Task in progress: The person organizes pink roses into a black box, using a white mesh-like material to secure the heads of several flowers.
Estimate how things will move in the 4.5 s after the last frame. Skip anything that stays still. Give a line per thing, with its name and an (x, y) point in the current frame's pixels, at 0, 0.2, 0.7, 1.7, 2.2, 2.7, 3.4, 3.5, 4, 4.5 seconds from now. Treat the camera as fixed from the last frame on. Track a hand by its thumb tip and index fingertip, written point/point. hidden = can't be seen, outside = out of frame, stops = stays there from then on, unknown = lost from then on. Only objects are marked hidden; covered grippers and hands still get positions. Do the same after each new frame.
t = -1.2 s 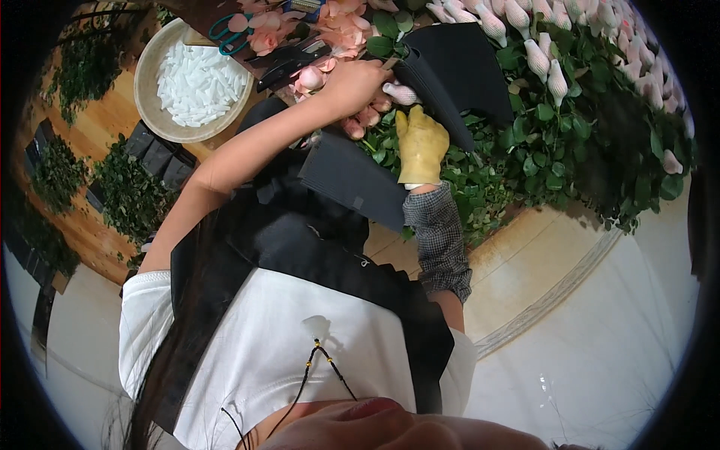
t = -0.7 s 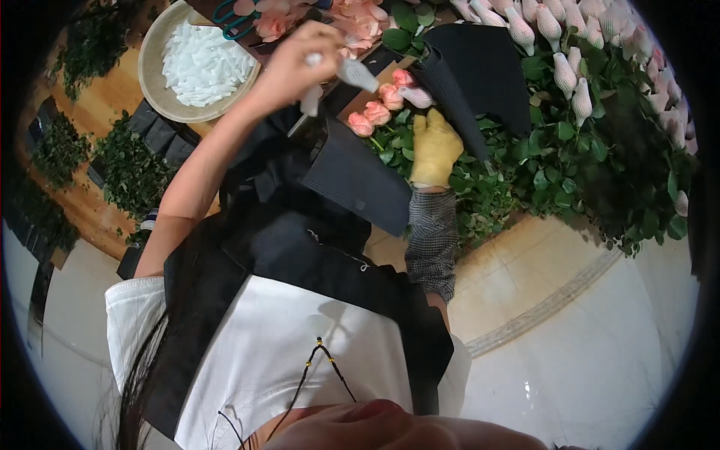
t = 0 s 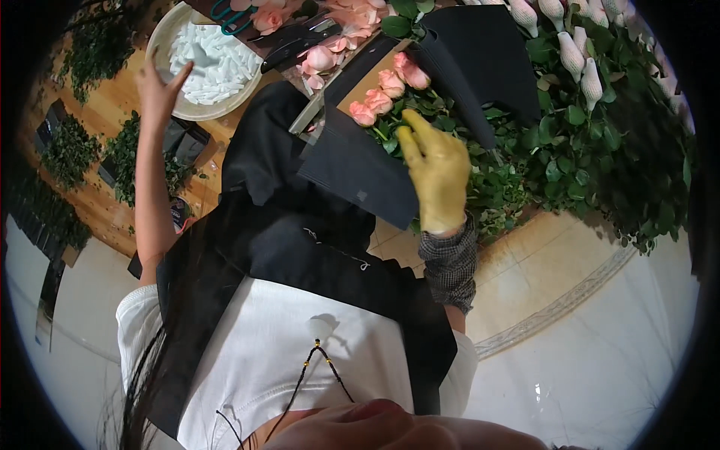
pink rose: (379, 101) (380, 101) (403, 126) (395, 127) (390, 113) (375, 103) hidden hidden hidden (369, 103)
pink rose petal: hidden hidden hidden hidden (382, 73) (323, 21) stops
left hand: (190, 60)/(170, 50) (303, 68)/(304, 60) (392, 117)/(395, 110) (396, 117)/(404, 110) (370, 69)/(374, 56) (356, 80)/(359, 80) (374, 113)/(379, 99) (373, 115)/(376, 100) (372, 100)/(380, 85) (395, 88)/(399, 58)
right hand: (406, 128)/(416, 117) (387, 115)/(401, 118) (403, 137)/(403, 121) (402, 139)/(401, 131) (399, 131)/(400, 123) (380, 129)/(396, 122) (392, 113)/(405, 106) (398, 107)/(408, 95) (411, 115)/(418, 96) (422, 110)/(434, 89)

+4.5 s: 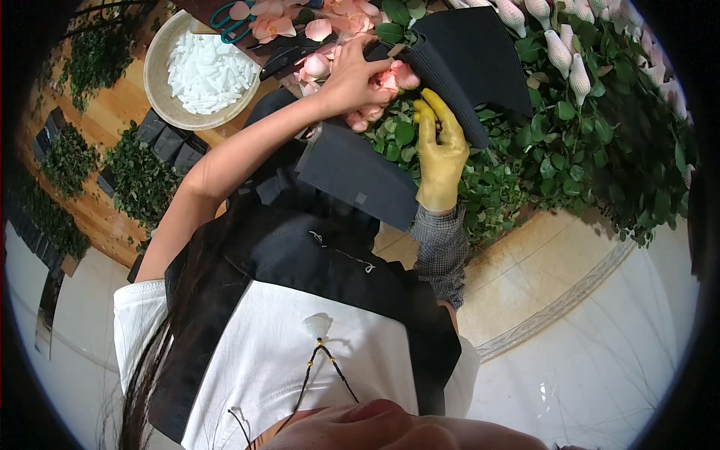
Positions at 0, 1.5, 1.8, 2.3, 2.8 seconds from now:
pink rose: hidden (374, 94) (374, 94) (374, 94) (396, 105)
left hand: (389, 94)/(392, 64) (382, 141)/(376, 127) (382, 144)/(372, 130) (353, 92)/(352, 85) (366, 99)/(368, 97)
right hand: (415, 113)/(427, 93) (388, 118)/(392, 112) (389, 109)/(402, 107) (389, 117)/(393, 117) (398, 124)/(401, 118)

